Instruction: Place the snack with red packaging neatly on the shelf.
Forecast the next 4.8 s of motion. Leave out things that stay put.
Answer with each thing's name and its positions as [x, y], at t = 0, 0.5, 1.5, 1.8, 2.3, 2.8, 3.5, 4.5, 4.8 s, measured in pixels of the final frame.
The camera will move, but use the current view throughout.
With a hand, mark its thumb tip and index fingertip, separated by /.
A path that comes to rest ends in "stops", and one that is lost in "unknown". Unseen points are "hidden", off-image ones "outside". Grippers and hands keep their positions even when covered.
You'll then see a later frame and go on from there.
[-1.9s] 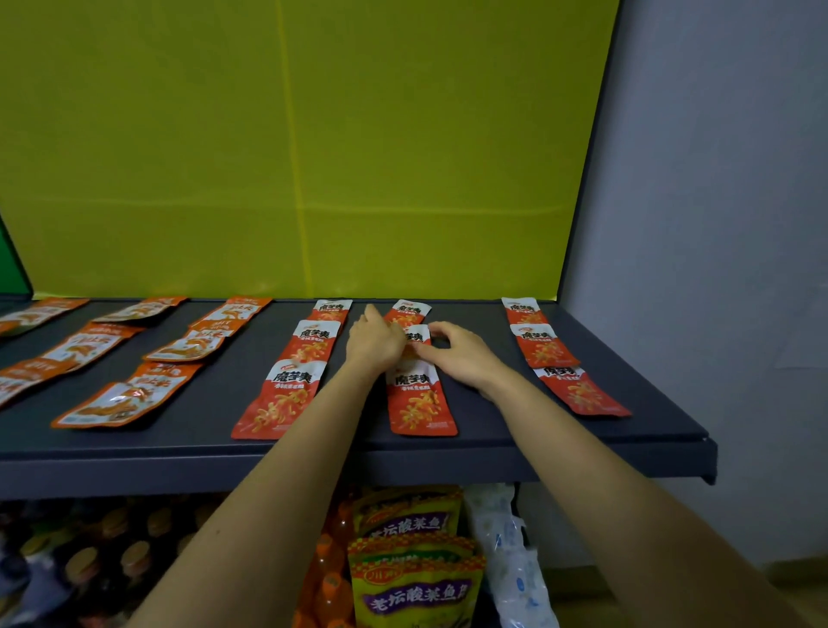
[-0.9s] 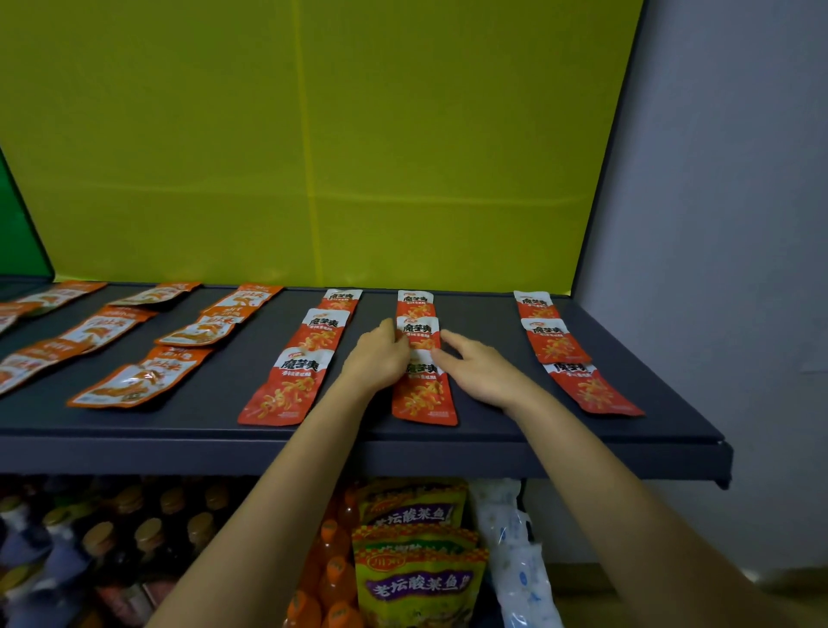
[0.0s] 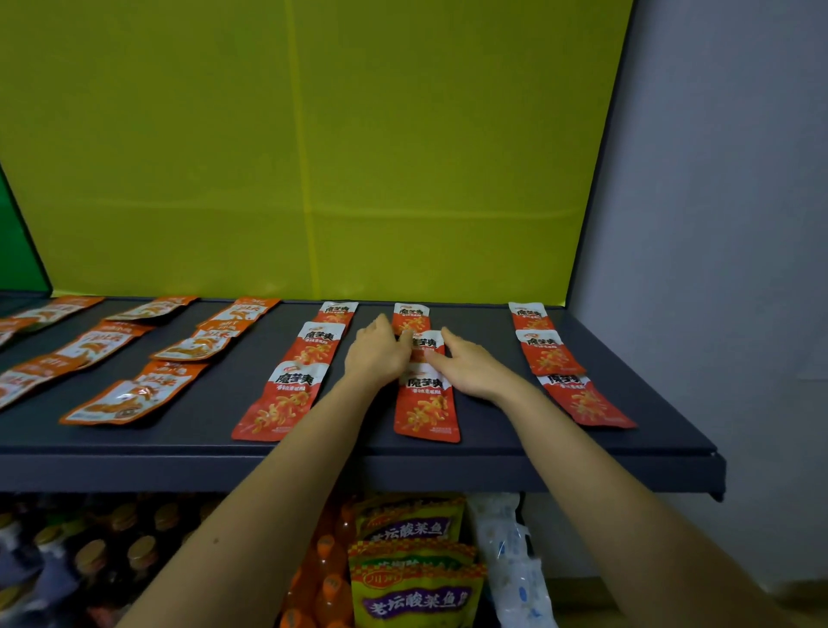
left hand: [407, 329]/[383, 322] [410, 328]/[406, 336] [412, 327]/[409, 329] [415, 327]/[413, 331] [341, 295]/[339, 303] [311, 340]/[307, 342] [309, 336]/[308, 334] [166, 360]/[170, 338] [166, 362]/[171, 351]
right hand: [421, 348]/[440, 324] [427, 348]/[433, 328] [437, 335]/[438, 328] [437, 341]/[438, 327] [382, 292]/[374, 290] [316, 339]/[338, 331] [319, 336]/[341, 317] [184, 355]/[224, 349] [179, 358]/[209, 358]

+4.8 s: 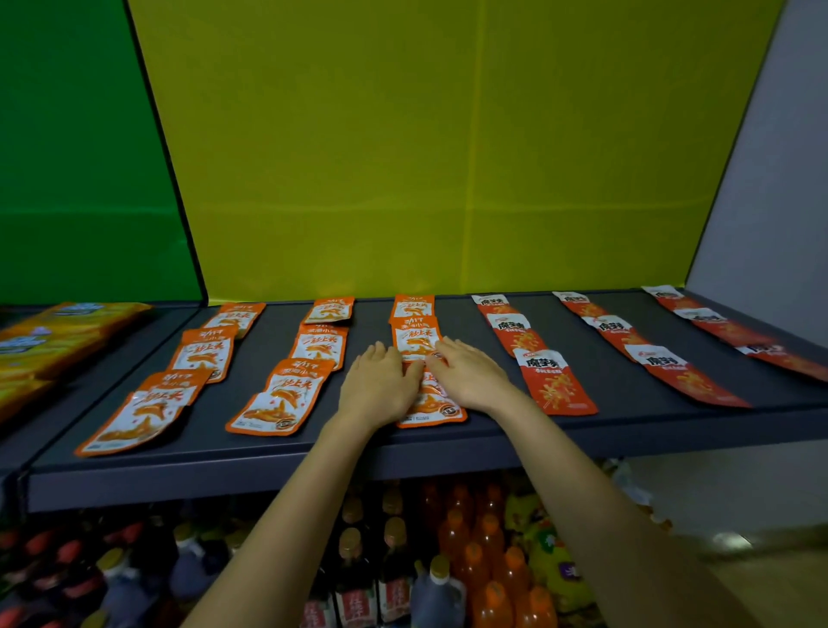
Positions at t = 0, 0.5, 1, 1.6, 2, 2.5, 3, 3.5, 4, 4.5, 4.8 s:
orange and white snack packet: [281, 399] [281, 399] [281, 399] [281, 399] [281, 399] [281, 399] [290, 397] [303, 401] [295, 400] stops
left hand: [417, 356]/[393, 347] [408, 330]/[386, 333] [411, 325]/[395, 314] [405, 343]/[390, 338] [411, 365]/[402, 348] [407, 343]/[399, 342] [279, 368]/[275, 371] [300, 367]/[297, 359] [291, 348]/[291, 346] [309, 327]/[312, 313] [307, 325]/[309, 315]
right hand: [426, 352]/[430, 351] [421, 327]/[423, 328] [431, 325]/[428, 310] [436, 339]/[430, 323] [439, 354]/[436, 332] [445, 343]/[444, 322] [333, 358]/[348, 357] [314, 370]/[331, 340] [325, 353]/[349, 329] [331, 325]/[342, 313] [330, 327]/[340, 313]

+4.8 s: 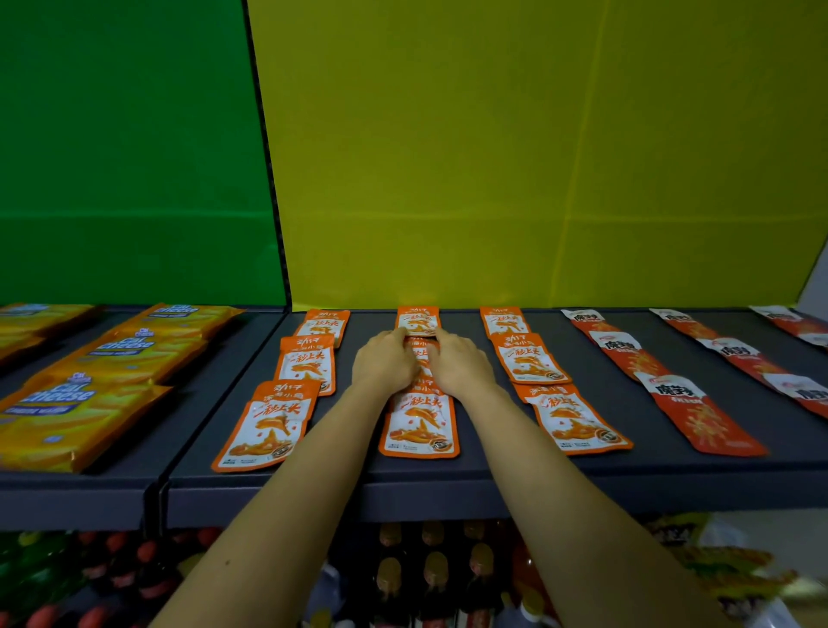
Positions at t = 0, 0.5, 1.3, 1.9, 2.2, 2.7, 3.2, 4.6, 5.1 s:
orange and white snack packet: [268, 426] [268, 426] [271, 429] [285, 425] stops
left hand: [406, 338]/[402, 326] [331, 300]/[350, 298] [283, 383]/[283, 371] [284, 355]/[277, 358] [288, 352]/[287, 353] [256, 328]/[265, 316] [41, 354]/[37, 325] [104, 344]/[114, 317] [103, 342]/[116, 316]
right hand: [432, 340]/[435, 326] [404, 316]/[406, 297] [293, 383]/[319, 363] [295, 361]/[318, 358] [316, 350]/[327, 350] [317, 335]/[332, 316] [109, 379]/[160, 342] [97, 381]/[155, 348] [106, 374]/[163, 341]

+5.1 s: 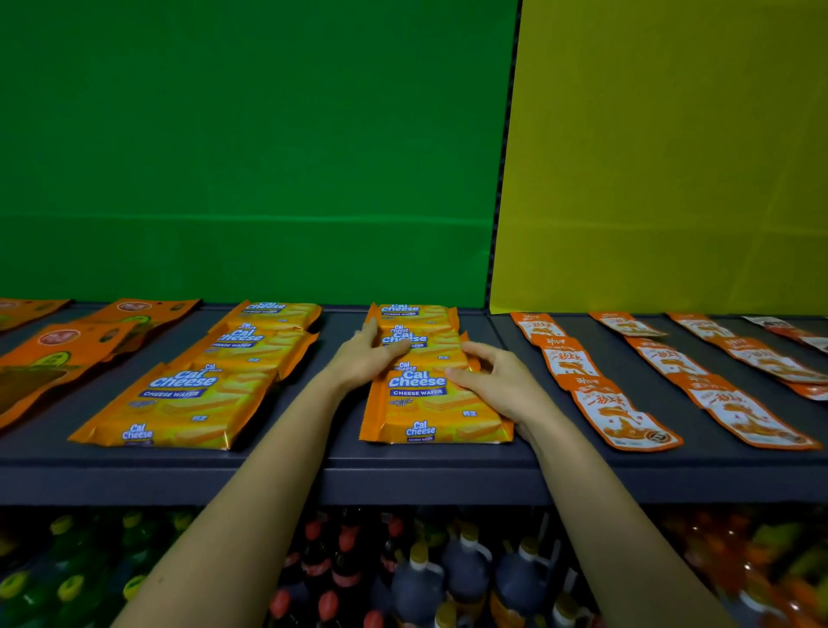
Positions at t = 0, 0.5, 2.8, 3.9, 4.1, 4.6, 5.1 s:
large orange spicy strip packet: [39, 366] [39, 366] [39, 366] [39, 366] [39, 366] [50, 389] [75, 394]
left hand: [419, 337]/[387, 314] [238, 279]/[235, 275] [232, 329]/[236, 315] [173, 368]/[184, 340] [99, 346]/[119, 331] outside/[14, 330] [11, 362]/[30, 355]
right hand: [441, 366]/[457, 337] [369, 305]/[377, 277] [262, 340]/[282, 324] [230, 380]/[256, 342] [239, 348]/[266, 316] [41, 336]/[83, 328] [61, 365]/[111, 335]

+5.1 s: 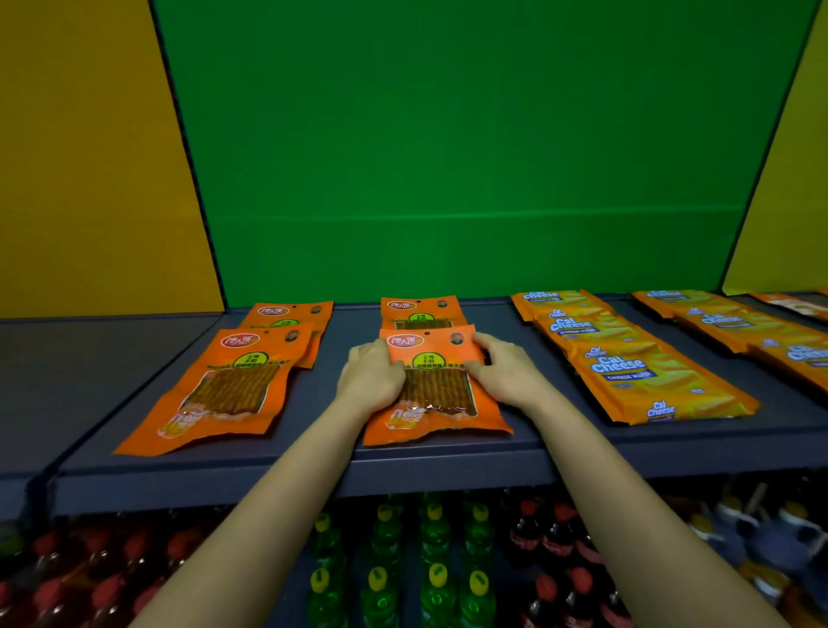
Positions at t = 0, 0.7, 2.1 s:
left hand: [396, 357]/[388, 351] [371, 340]/[383, 323] [222, 367]/[219, 347]
right hand: [463, 357]/[471, 329] [458, 332]/[462, 310] [286, 361]/[306, 339]

